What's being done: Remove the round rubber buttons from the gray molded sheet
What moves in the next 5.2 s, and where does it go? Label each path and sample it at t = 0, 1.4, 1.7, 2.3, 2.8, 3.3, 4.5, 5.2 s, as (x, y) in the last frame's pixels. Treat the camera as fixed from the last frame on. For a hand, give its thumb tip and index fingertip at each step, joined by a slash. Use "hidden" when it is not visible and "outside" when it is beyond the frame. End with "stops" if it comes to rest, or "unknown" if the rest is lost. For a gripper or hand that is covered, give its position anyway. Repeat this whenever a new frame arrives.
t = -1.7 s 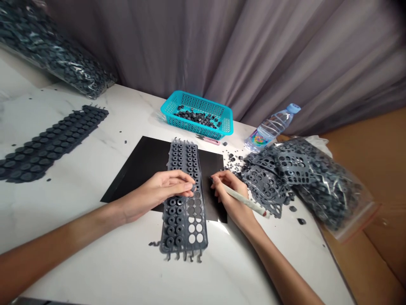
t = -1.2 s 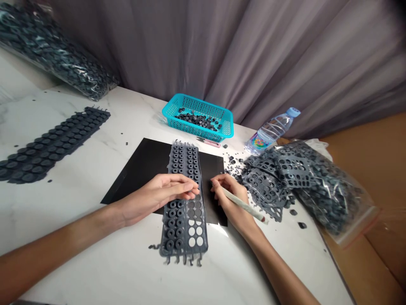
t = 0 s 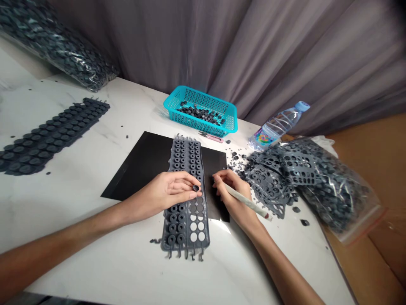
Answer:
gray molded rubber sheet with empty holes: (186, 197) (186, 197) (186, 197) (186, 195) (187, 195) (187, 194) (195, 193) (195, 193)
round dark rubber button: (195, 188) (200, 188) (216, 118) hidden hidden hidden hidden hidden
round dark rubber button: hidden hidden hidden hidden (199, 185) (199, 185) (199, 175) (202, 176)
left hand: (199, 196)/(200, 187) (200, 197)/(201, 186) (217, 123)/(219, 120) (202, 198)/(202, 188) (201, 198)/(202, 185) (201, 197)/(202, 185) (198, 171)/(203, 170) (197, 173)/(205, 172)
right hand: (215, 176)/(215, 181) (216, 177)/(214, 181) (217, 177)/(215, 182) (215, 189)/(212, 186) (211, 188)/(209, 189) (210, 189)/(208, 190) (218, 174)/(216, 177) (216, 173)/(215, 176)

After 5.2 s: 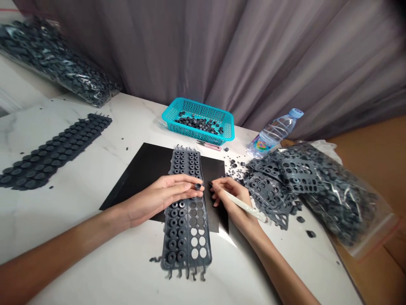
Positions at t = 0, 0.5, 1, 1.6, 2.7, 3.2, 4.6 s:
white pen-style craft knife: (241, 204) (234, 209) (236, 208) (234, 215) (226, 225) (249, 207) (242, 209)
round dark rubber button: hidden hidden hidden (192, 197) hidden (192, 184) hidden
left hand: (192, 184)/(201, 183) (198, 139)/(200, 135) (198, 168)/(202, 166) (190, 198)/(191, 197) (187, 192)/(194, 193) (190, 182)/(195, 179) (201, 183)/(206, 180)
right hand: (213, 183)/(212, 186) (216, 184)/(212, 188) (215, 188)/(212, 190) (203, 203)/(204, 203) (200, 207)/(205, 212) (219, 183)/(219, 187) (213, 190)/(213, 192)

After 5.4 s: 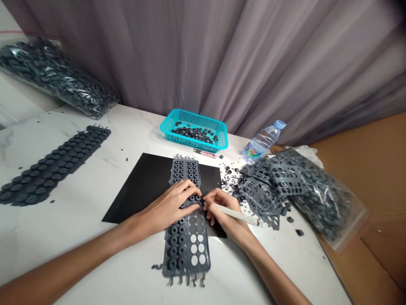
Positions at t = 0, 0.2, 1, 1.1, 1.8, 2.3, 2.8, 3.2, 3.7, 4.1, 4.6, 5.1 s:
white pen-style craft knife: (233, 213) (234, 214) (250, 212) (250, 209) (238, 211) (238, 211) (236, 213) (238, 216) (231, 213) (231, 214) (225, 222) (236, 212)
round dark rubber button: (198, 198) (198, 198) (197, 184) (196, 185) (201, 198) (202, 199) hidden hidden hidden hidden hidden hidden
left hand: (198, 204)/(201, 199) (199, 204)/(201, 199) (196, 185)/(197, 183) (196, 187)/(197, 184) (199, 194)/(205, 195) (200, 194)/(206, 196) (215, 135)/(221, 129) (194, 196)/(198, 186) (193, 206)/(197, 199) (194, 205)/(198, 198) (193, 200)/(199, 203) (193, 202)/(198, 199)
right hand: (207, 201)/(206, 203) (207, 202)/(206, 204) (217, 190)/(216, 192) (218, 188)/(217, 192) (212, 197)/(210, 194) (214, 191)/(212, 192) (216, 191)/(214, 192) (210, 197)/(207, 200) (204, 201)/(203, 204) (204, 204)/(204, 206) (203, 205)/(205, 211) (206, 202)/(206, 203)

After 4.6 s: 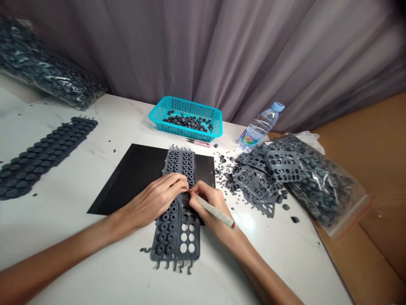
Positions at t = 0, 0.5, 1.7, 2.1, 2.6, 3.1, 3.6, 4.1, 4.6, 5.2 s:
white pen-style craft knife: (214, 211) (223, 200) (214, 203) (220, 206) (220, 200) (215, 204) (213, 205) (192, 207) stops
pink thread snips: (199, 142) (199, 142) (199, 142) (199, 142) (199, 142) (199, 142) (199, 142) (199, 142) (197, 147) (209, 183)
round dark rubber button: hidden hidden hidden (167, 153) (181, 189) (184, 193) (182, 193) (179, 185) stops
left hand: (181, 190)/(189, 193) (182, 192)/(187, 189) (184, 192)/(189, 189) (166, 155)/(169, 156) (179, 187)/(187, 185) (181, 192)/(191, 190) (185, 196)/(191, 190) (179, 184)/(187, 179) stops
right hand: (192, 195)/(194, 201) (194, 191)/(195, 193) (192, 190)/(194, 195) (196, 188)/(197, 193) (201, 184)/(200, 183) (199, 184)/(197, 186) (199, 185)/(196, 185) (204, 176)/(195, 166) (200, 149)/(200, 147) (207, 189)/(203, 180)

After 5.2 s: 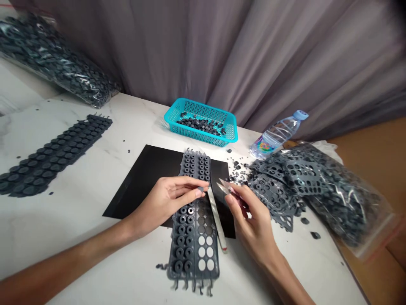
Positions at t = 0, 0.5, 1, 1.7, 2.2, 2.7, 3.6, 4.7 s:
pink thread snips: (230, 191) (219, 198) (219, 196) (220, 198) (219, 199) (219, 198) (230, 184) (217, 156)
left hand: (204, 192)/(209, 185) (204, 192)/(208, 182) (203, 192)/(208, 180) (205, 197)/(210, 183) (206, 197)/(213, 184) (206, 199)/(213, 185) (207, 198)/(213, 188) (205, 128)/(212, 122)
right hand: (229, 198)/(224, 188) (224, 207)/(216, 189) (226, 205)/(220, 185) (228, 206)/(221, 187) (228, 206)/(221, 187) (227, 206)/(221, 188) (233, 190)/(229, 175) (211, 186)/(216, 171)

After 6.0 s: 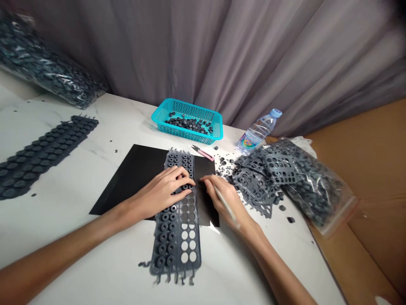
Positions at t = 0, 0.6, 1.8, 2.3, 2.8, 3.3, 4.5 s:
white pen-style craft knife: (225, 204) (231, 202) (224, 202) (224, 203) (234, 200) (226, 208) (219, 200)
right hand: (209, 182)/(203, 185) (209, 182)/(206, 178) (200, 194)/(200, 192) (200, 192)/(201, 195) (211, 180)/(210, 183) (207, 183)/(204, 182) (206, 183)/(202, 180)

